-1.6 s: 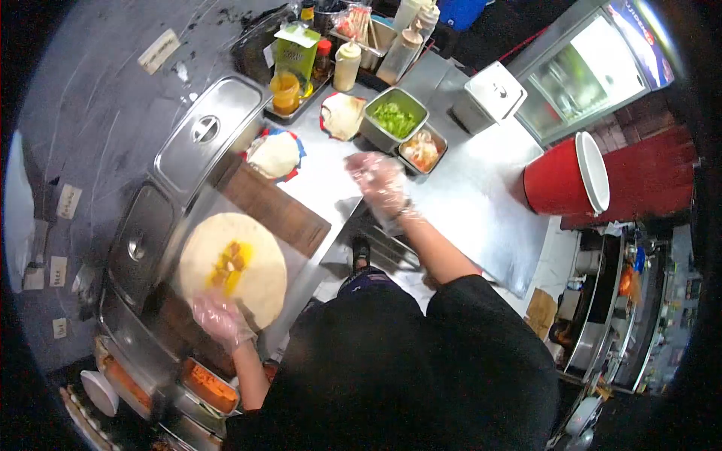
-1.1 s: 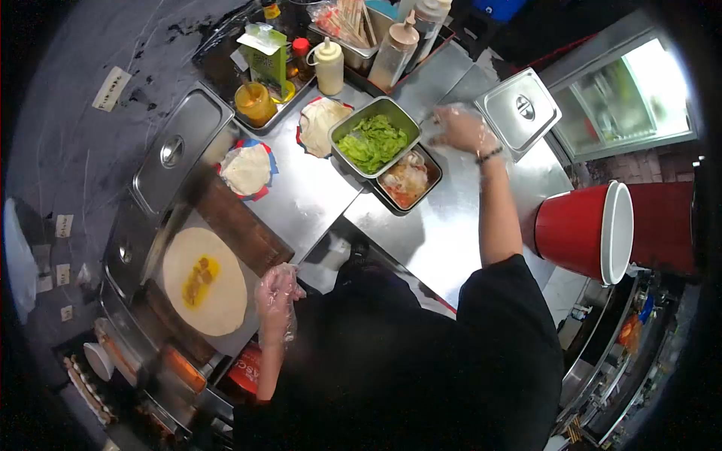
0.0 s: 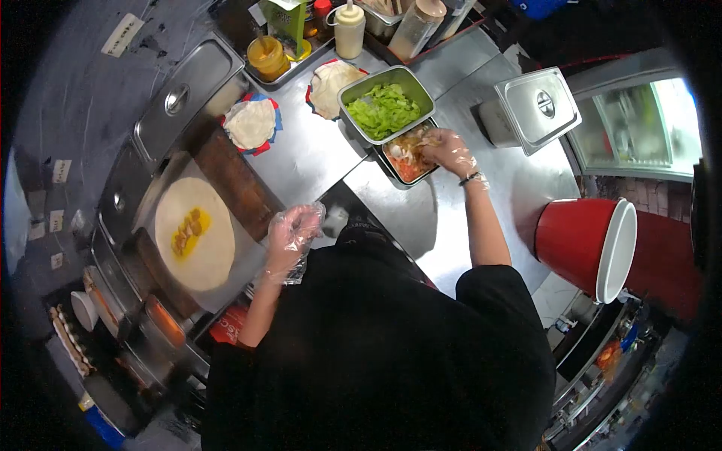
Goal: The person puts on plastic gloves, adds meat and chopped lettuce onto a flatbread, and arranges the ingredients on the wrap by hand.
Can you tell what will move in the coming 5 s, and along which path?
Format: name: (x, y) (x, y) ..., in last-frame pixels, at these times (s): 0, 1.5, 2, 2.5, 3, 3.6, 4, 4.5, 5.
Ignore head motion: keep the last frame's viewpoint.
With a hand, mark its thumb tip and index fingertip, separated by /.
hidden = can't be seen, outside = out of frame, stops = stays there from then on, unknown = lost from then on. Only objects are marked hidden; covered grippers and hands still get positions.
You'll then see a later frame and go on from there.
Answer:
handful of chopped onion and tomato: (420, 143) (192, 234) (196, 224) (198, 229) (195, 230) stops
handful of chopped onion and tomato: hidden hidden hidden hidden (409, 150) (419, 142) (420, 135) (183, 239) (194, 232)
left hand: (316, 214)/(318, 211) (187, 248)/(172, 232) (187, 247)/(173, 234) (192, 246)/(175, 229) (192, 227)/(179, 209) (236, 215)/(226, 199) (197, 237)/(186, 227) (177, 264)/(153, 250) (186, 250)/(171, 235)
right hand: (423, 150)/(423, 137) (182, 244)/(170, 234) (183, 236)/(177, 222) (180, 225)/(178, 214) (399, 154)/(409, 143) (423, 147)/(421, 139) (413, 135)/(408, 125) (171, 242)/(164, 239) (181, 237)/(171, 232)

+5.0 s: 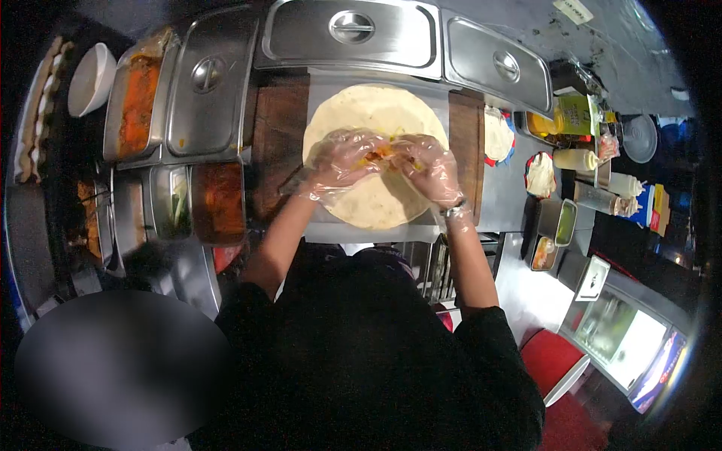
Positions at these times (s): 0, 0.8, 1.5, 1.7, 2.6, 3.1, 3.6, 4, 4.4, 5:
steel pan of chopped lettuce: (558, 222) (558, 222) (569, 225) (577, 273) (538, 296) stops
handful of chopped onion and tomato: (381, 153) (386, 150) (356, 148) stops
handful of cucumber slices: hidden hidden hidden hidden (542, 207) (560, 221) (469, 163) (380, 138) (397, 148) (407, 150)
left hand: (377, 167)/(382, 138) (397, 163)/(405, 141) (536, 208)/(543, 202) (545, 219)/(551, 213) (531, 229)/(524, 226) (488, 206)/(483, 199) (360, 169)/(348, 138) (367, 162)/(373, 119) (372, 155)/(384, 136) (380, 144)/(377, 140)
right hand: (403, 158)/(401, 141) (418, 166)/(429, 143) (564, 239)/(567, 244) (566, 285)/(569, 290) (537, 212)/(541, 203) (560, 221)/(564, 212) (472, 166)/(472, 149) (374, 142)/(380, 121) (405, 152)/(411, 137) (418, 158)/(423, 147)

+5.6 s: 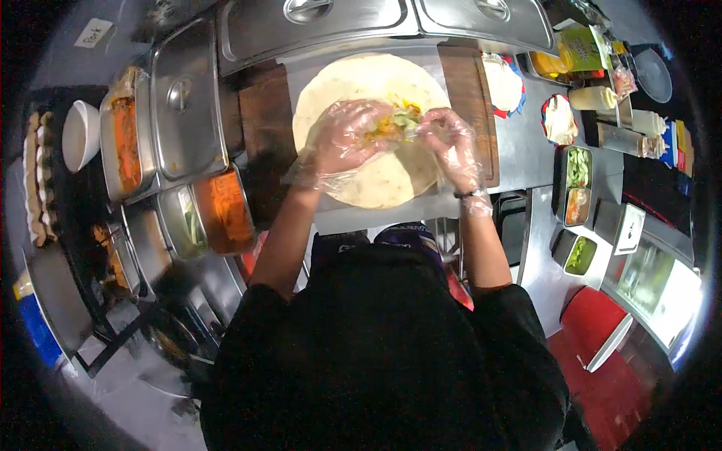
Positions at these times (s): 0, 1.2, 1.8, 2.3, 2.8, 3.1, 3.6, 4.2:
rectangular steel pan lid: (185, 98) (185, 98) (186, 103) (194, 93) (306, 34) (326, 6) (319, 7) (319, 7)
handful of cucumber slices: (403, 120) (378, 127) (387, 136) stops
left hand: (381, 141)/(385, 108) (354, 128)/(355, 111) (183, 92)/(176, 93) (189, 78)/(184, 82) (315, 29)/(322, 17) outside (239, 192)/(239, 174) (207, 259)/(219, 245)
right hand: (420, 127)/(422, 118) (398, 138)/(395, 104) (417, 115)/(411, 100) (442, 123)/(439, 110) (433, 143)/(430, 121) (444, 159)/(439, 141) (265, 99)/(246, 79) (192, 109)/(192, 105)

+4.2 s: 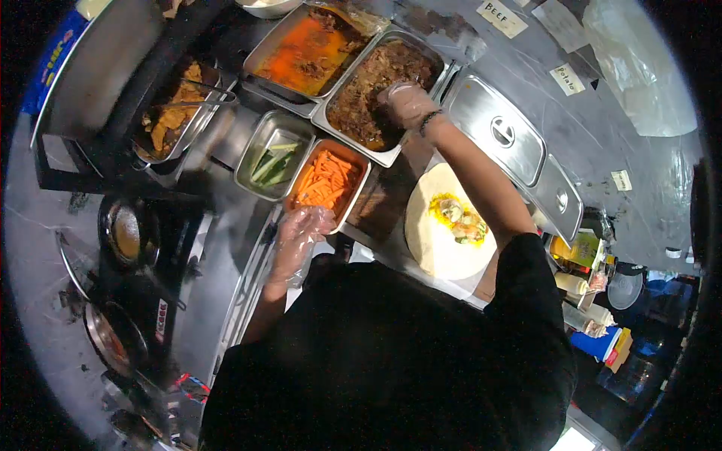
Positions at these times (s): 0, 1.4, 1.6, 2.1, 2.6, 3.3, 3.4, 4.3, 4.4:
handful of shredded beef: (389, 101) (496, 205) (469, 213) (473, 224) (476, 226) (476, 225) (478, 224) (467, 222) (467, 222)
left hand: (320, 213)/(327, 211) (426, 226)/(424, 215) (451, 234)/(462, 196) (463, 225)/(476, 209) (467, 226)/(477, 214) (465, 218)/(471, 215) (466, 213)/(471, 205) (450, 226)/(466, 201) (443, 223)/(457, 196)
right hand: (389, 101)/(387, 98) (507, 203)/(503, 193) (483, 213)/(481, 205) (484, 232)/(486, 220) (483, 241)/(485, 231) (490, 241)/(495, 230) (492, 239)/(500, 224) (487, 201)/(485, 188) (481, 203)/(480, 200)

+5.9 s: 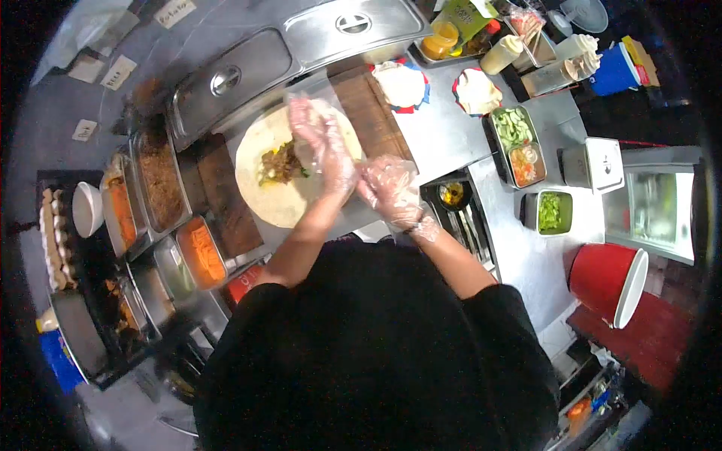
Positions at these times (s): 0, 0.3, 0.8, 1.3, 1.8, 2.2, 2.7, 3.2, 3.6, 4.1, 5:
rectangular steel pan lid: (229, 83) (229, 83) (228, 83) (192, 118) (163, 176) (158, 168) stops
left hand: (329, 112)/(295, 99) (419, 100)/(407, 90) (235, 70)/(233, 65) (191, 118)/(185, 109) (172, 168)/(167, 165) (156, 161)/(151, 157) (406, 153)/(395, 144) (522, 220)/(516, 212) (523, 212)/(521, 204) (524, 209)/(517, 206) (486, 196)/(480, 195)
right hand: (359, 184)/(360, 161) (418, 198)/(420, 191) (362, 180)/(361, 174) (344, 177)/(341, 160) (377, 179)/(378, 168) (496, 186)/(497, 175) (529, 213)/(555, 197) (531, 222)/(543, 204) (514, 224)/(515, 200) (538, 224)/(533, 210) (543, 225)/(542, 212)

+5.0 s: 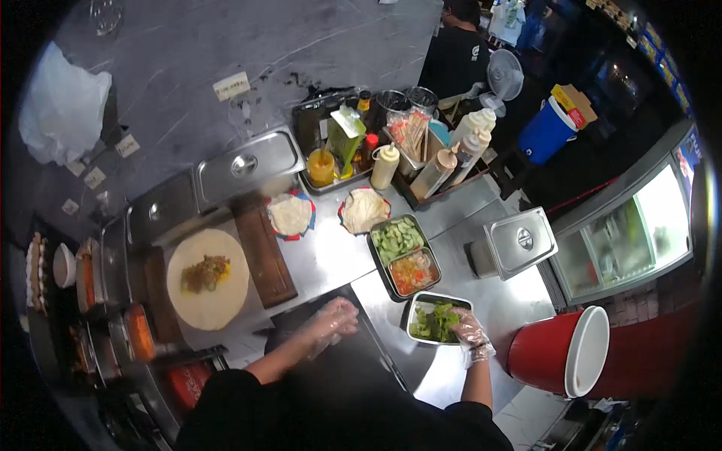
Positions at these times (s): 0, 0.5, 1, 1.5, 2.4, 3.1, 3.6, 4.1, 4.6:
handful of chopped lettuce: (444, 318) (439, 320) (440, 302) (199, 276) stops
left hand: (353, 309)/(352, 308) (338, 311)/(337, 312) (289, 302)/(289, 299) (184, 304)/(165, 266) (196, 288)/(183, 260) (190, 289)/(182, 267) (188, 287)/(179, 263) (180, 271)/(178, 258) (175, 256)/(181, 251)
right hand: (447, 325)/(446, 312) (443, 327)/(440, 314) (436, 303)/(437, 286) (201, 280)/(193, 269) (194, 280)/(183, 266) (202, 283)/(190, 261) (206, 273)/(197, 260) (207, 275)/(200, 267) (226, 283)/(236, 269)

